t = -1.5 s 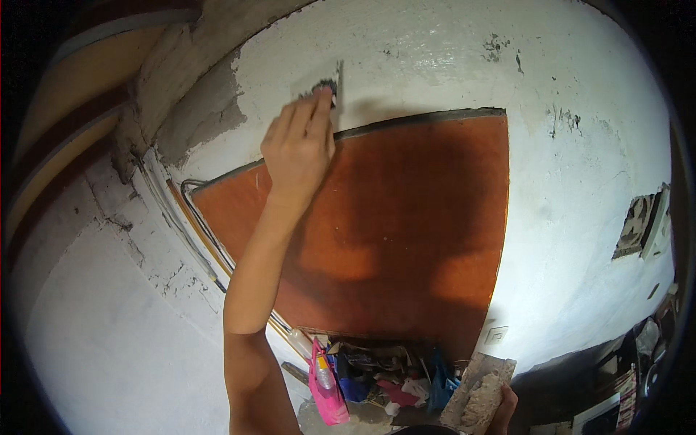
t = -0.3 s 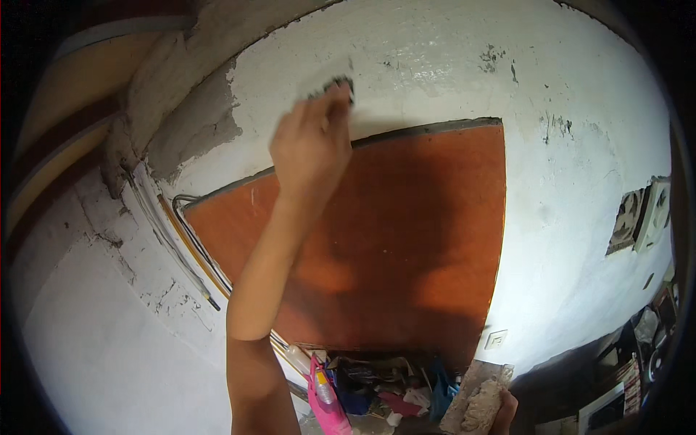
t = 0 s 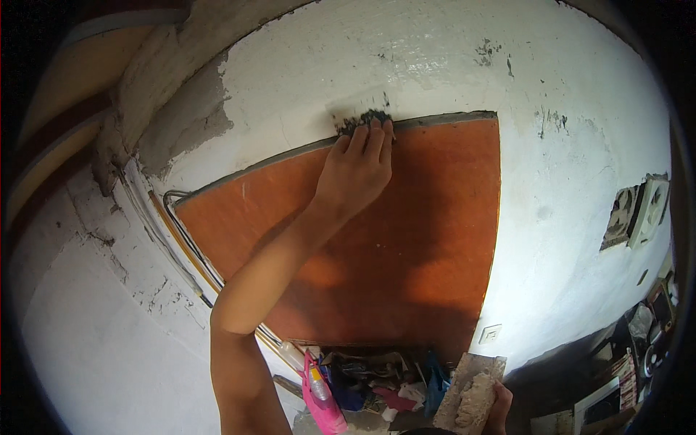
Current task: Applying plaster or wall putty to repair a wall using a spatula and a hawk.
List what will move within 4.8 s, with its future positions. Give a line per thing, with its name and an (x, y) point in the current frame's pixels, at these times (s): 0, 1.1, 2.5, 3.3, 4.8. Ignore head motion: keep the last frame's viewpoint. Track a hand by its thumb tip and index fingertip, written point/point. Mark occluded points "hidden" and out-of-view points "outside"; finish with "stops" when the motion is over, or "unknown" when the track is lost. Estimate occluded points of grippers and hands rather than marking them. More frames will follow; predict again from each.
black putty spatula: (361, 113) (284, 85) (319, 117) (334, 104) (392, 278)
left hand: (376, 127)/(388, 116) (294, 126)/(298, 101) (320, 135)/(331, 119) (336, 125)/(345, 105) (368, 296)/(369, 295)
right hand: (500, 382)/(484, 380) (496, 380)/(480, 379) (497, 385)/(482, 385) (495, 386)/(480, 386) (493, 393)/(484, 394)

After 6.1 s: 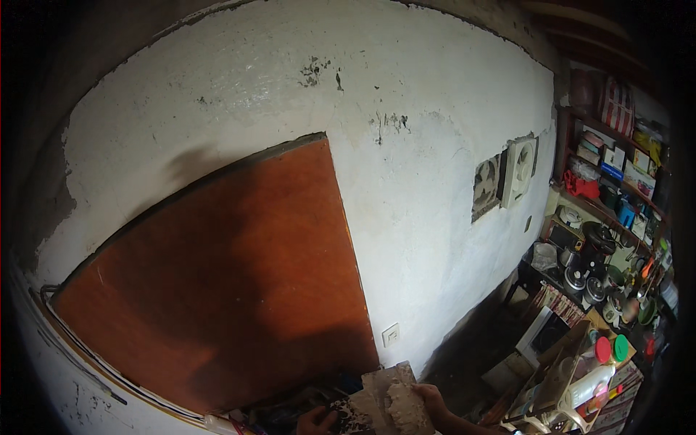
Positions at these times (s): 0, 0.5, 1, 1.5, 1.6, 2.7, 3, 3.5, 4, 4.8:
black putty spatula: (357, 415) (344, 429) (340, 427) (338, 421) (345, 418) (324, 412) (330, 413) (331, 424) outside outside
plaster-covered hawk board: (398, 400) (384, 413) (381, 415) (378, 409) (375, 404) (372, 406) (368, 414) (363, 419) stops
left hand: (335, 411)/(335, 417) (327, 425)/(327, 428) (323, 427)/(318, 428) (323, 424)/(315, 420) (326, 421)/(322, 419) (314, 412)/(309, 412) (305, 410)/(300, 411) (311, 424)/(308, 426) (315, 434)/(311, 433) outside/(303, 432)
right hand: (414, 386)/(402, 391) (398, 393)/(387, 399) (394, 395)/(383, 400) (393, 387)/(385, 393) (389, 382)/(379, 391) (378, 382)/(369, 392) (371, 390)/(365, 400) stops

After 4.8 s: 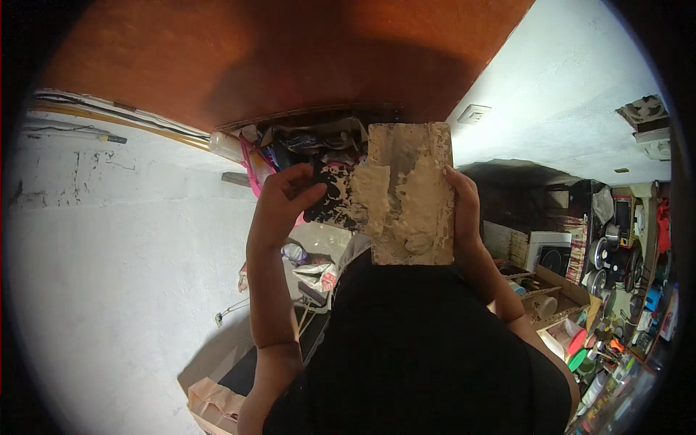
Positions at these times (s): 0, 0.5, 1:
black putty spatula: (348, 196) (359, 204) (267, 96)
plaster-covered hawk board: (411, 194) (412, 189) (407, 161)
left hand: (330, 189)/(327, 178) (339, 205)/(336, 185) (243, 130)/(237, 107)
right hand: (448, 168)/(425, 174) (446, 172)/(427, 172) (441, 150)/(423, 152)

